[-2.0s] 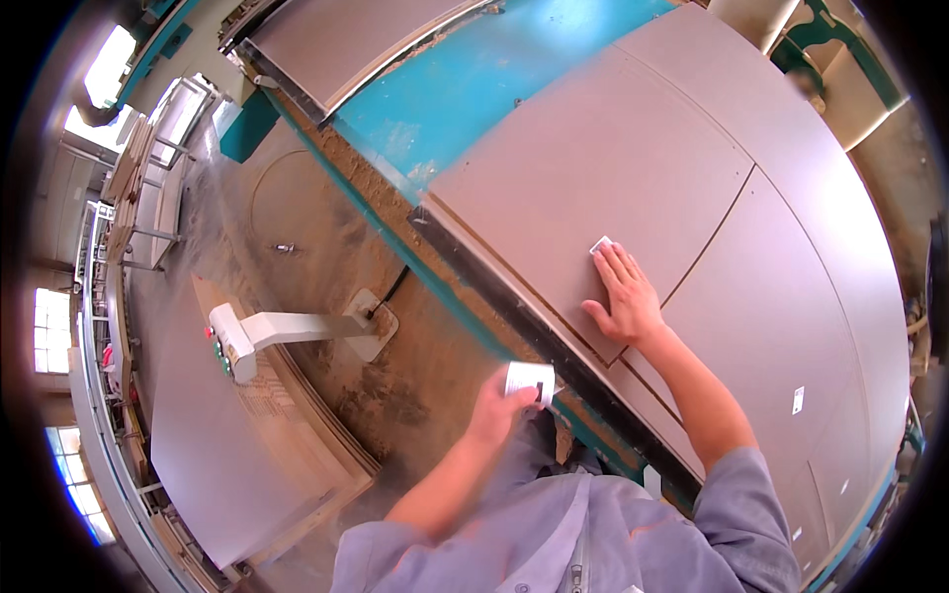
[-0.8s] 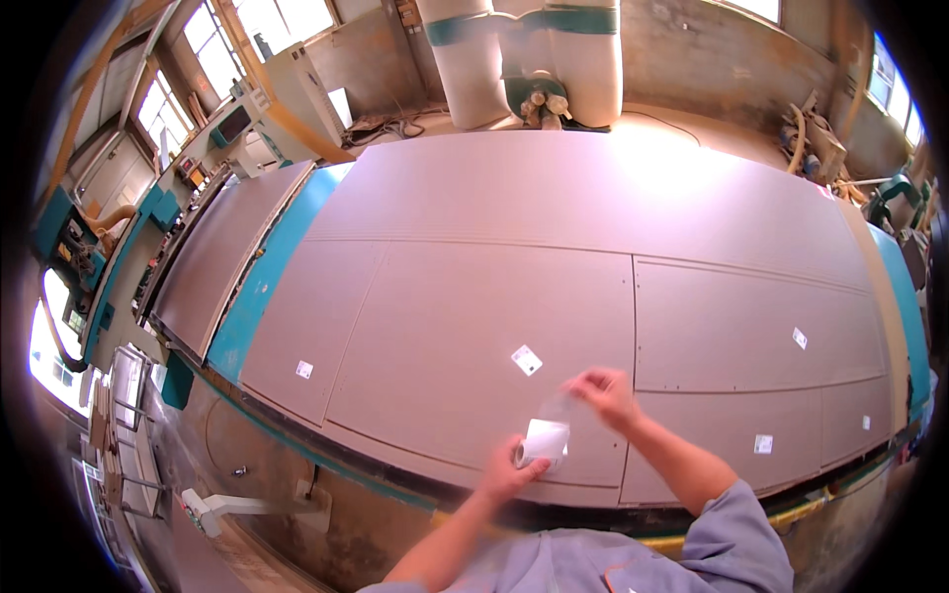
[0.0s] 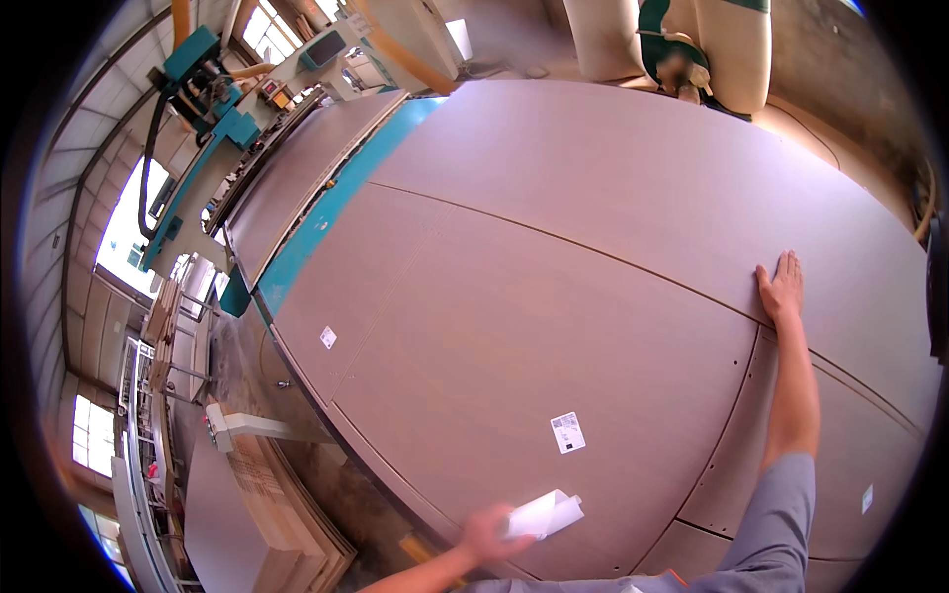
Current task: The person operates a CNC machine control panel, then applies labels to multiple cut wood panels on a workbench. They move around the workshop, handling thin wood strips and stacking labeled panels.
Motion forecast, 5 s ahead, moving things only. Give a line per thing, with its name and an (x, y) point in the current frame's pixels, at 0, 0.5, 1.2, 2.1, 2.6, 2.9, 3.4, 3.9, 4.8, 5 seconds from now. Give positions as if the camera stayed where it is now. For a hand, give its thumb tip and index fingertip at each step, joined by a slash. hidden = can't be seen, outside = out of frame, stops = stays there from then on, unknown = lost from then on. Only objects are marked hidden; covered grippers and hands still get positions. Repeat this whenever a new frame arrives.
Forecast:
white roll of label paper: (543, 516) (530, 499) outside hidden hidden hidden hidden hidden hidden hidden
small white label sticker: (746, 349) (789, 272) stops
left hand: (529, 536)/(516, 516) (527, 526)/(525, 509) outside outside outside outside outside outside unknown
right hand: (763, 269)/(787, 249) (654, 493)/(669, 473) outside outside unknown

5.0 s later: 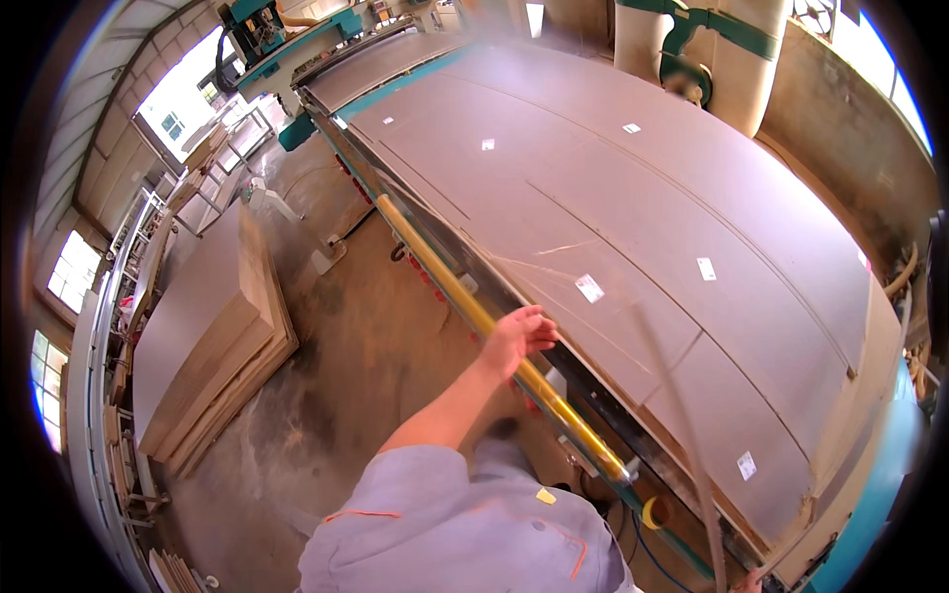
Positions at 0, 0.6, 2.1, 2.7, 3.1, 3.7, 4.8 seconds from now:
L-shaped wood offcut with a wide section: (771, 560) (765, 540) outside hidden hidden hidden hidden
long narrow wood offcut strip: (452, 225) (452, 225) (547, 142) (916, 383) hidden hidden hidden
left hand: (533, 315)/(538, 308) (467, 207)/(450, 222) (567, 289)/(568, 277) unknown
right hand: (756, 565)/(750, 566) (696, 536)/(688, 538) outside unknown

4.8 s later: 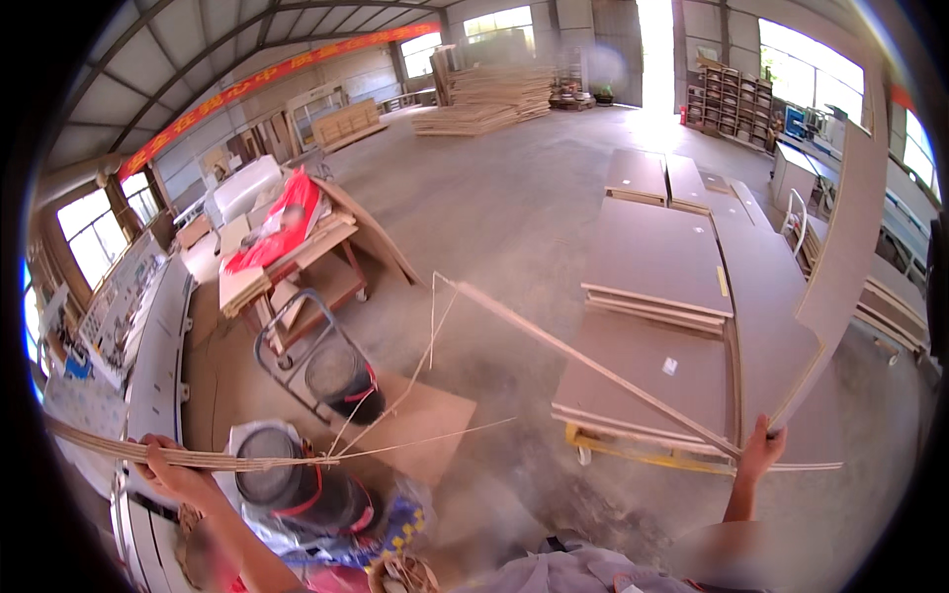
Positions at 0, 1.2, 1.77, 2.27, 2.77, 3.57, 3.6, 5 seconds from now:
L-shaped wood offcut with a wide section: (793, 400) (623, 170) (578, 117) (554, 107) (545, 99) (518, 91) (517, 90) (478, 86)
long narrow wood offcut strip: (133, 451) (345, 130) (368, 122) (390, 106) (395, 113) (416, 92) (417, 92) (419, 101)
left hand: (149, 442)/(138, 435) (382, 134)/(378, 132) (396, 125)/(391, 125) (417, 111)/(410, 113) (415, 116)/(410, 119) (434, 97)/(430, 98) stops
right hand: (767, 413)/(765, 427) (607, 177)/(612, 183) (567, 122)/(575, 123) (549, 109)/(555, 110) (543, 101)/(541, 105) (516, 92)/(514, 96) (514, 92)/(513, 95) (478, 84)/(479, 86)

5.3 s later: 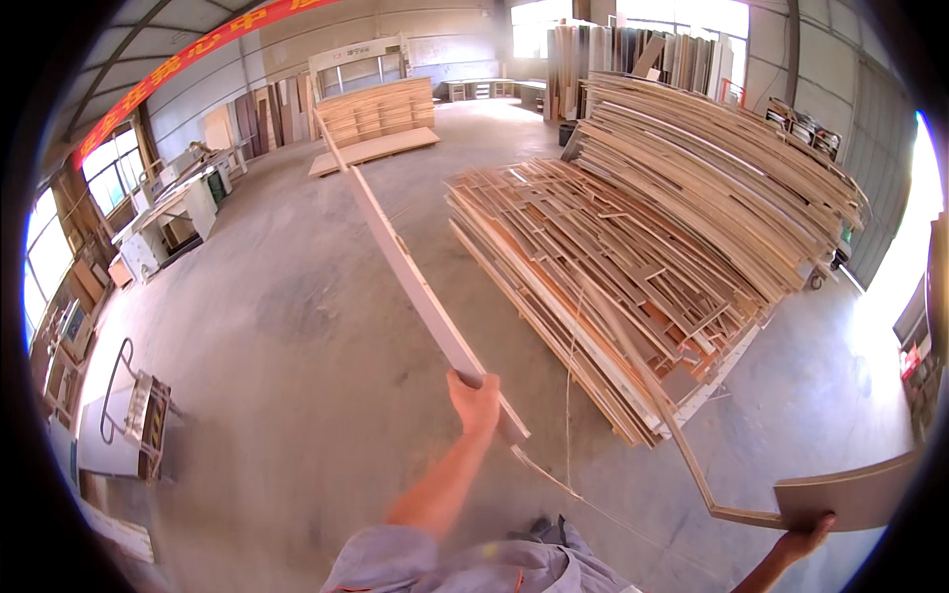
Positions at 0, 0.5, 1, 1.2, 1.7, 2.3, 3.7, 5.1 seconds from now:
L-shaped wood offcut with a wide section: (801, 507) (759, 377) (740, 339) (742, 322) (689, 234) (629, 219) (561, 174) (538, 188)
long narrow wood offcut strip: (418, 289) (486, 256) (511, 232) (524, 231) (558, 264) stops
left hand: (488, 376)/(472, 373) (538, 263)/(527, 265) (544, 218)/(534, 223) (549, 207)/(540, 211) (545, 221)/(536, 230) (551, 193)/(551, 193) (513, 145)/(523, 139) (527, 220)/(530, 216)
right hand: (832, 522)/(831, 501) (792, 331)/(794, 334) (744, 278)/(756, 283) (747, 266)/(757, 272) (681, 177)/(694, 188) (620, 163)/(631, 173) (549, 149)/(552, 152) (467, 253)/(466, 264)

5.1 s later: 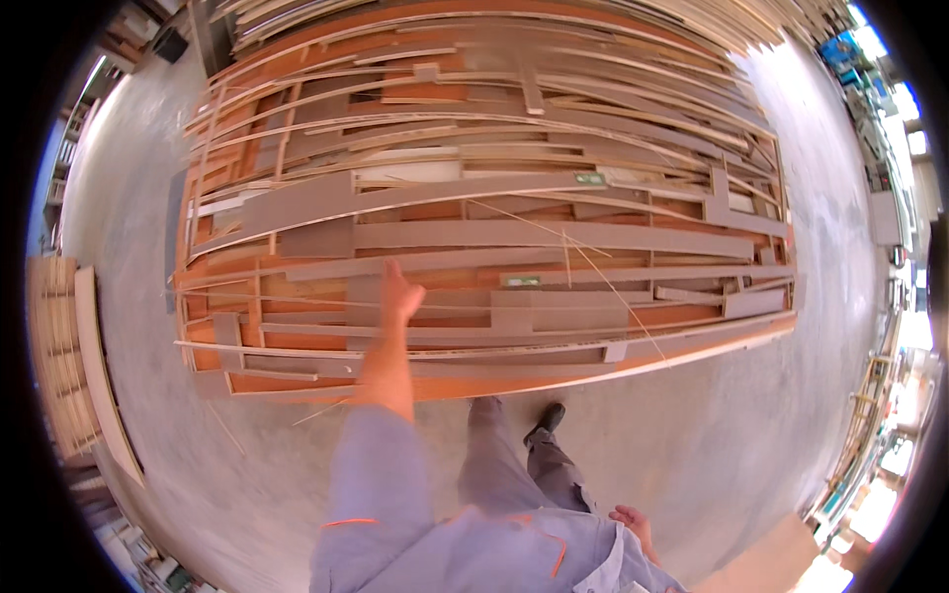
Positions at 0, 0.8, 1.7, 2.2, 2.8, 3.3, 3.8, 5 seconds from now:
left hand: (414, 286)/(389, 260) (606, 470)/(605, 453) (811, 402)/(810, 397) (785, 373)/(782, 372) (846, 394)/(845, 392) (836, 390)/(833, 388) (853, 428)/(852, 427) (840, 471)/(838, 471)
right hand: (615, 516)/(615, 510) (679, 507)/(676, 505) (725, 508)/(722, 509) (794, 473)/(795, 472) (780, 465)/(778, 465) (828, 460)/(828, 459) (796, 467)/(794, 467) (810, 496)/(808, 497)

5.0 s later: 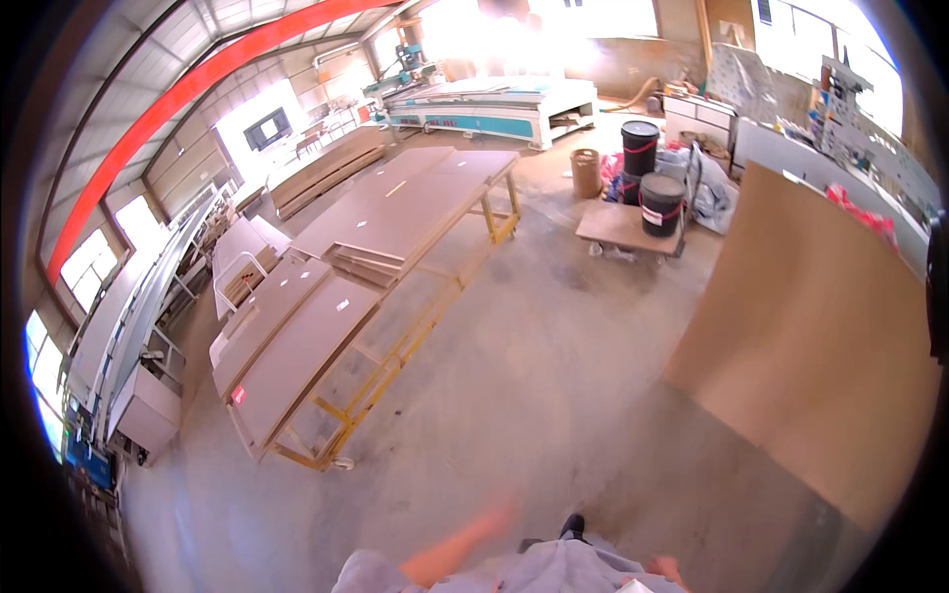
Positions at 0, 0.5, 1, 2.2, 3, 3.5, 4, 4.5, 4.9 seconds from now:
left hand: (510, 522)/(510, 512) (495, 422)/(494, 422) (527, 255)/(525, 258) (515, 179)/(515, 184) (469, 148)/(467, 151) (460, 164)/(459, 166) (439, 124)/(439, 125) (459, 121)/(459, 123) (469, 105)/(469, 109)
right hand: (649, 563)/(653, 563) (635, 364)/(634, 370) (637, 310)/(641, 314) (571, 139)/(571, 141) (541, 152)/(542, 154) (477, 119)/(478, 120) (492, 111)/(492, 112) (493, 94)/(496, 93) (486, 97)/(489, 95)

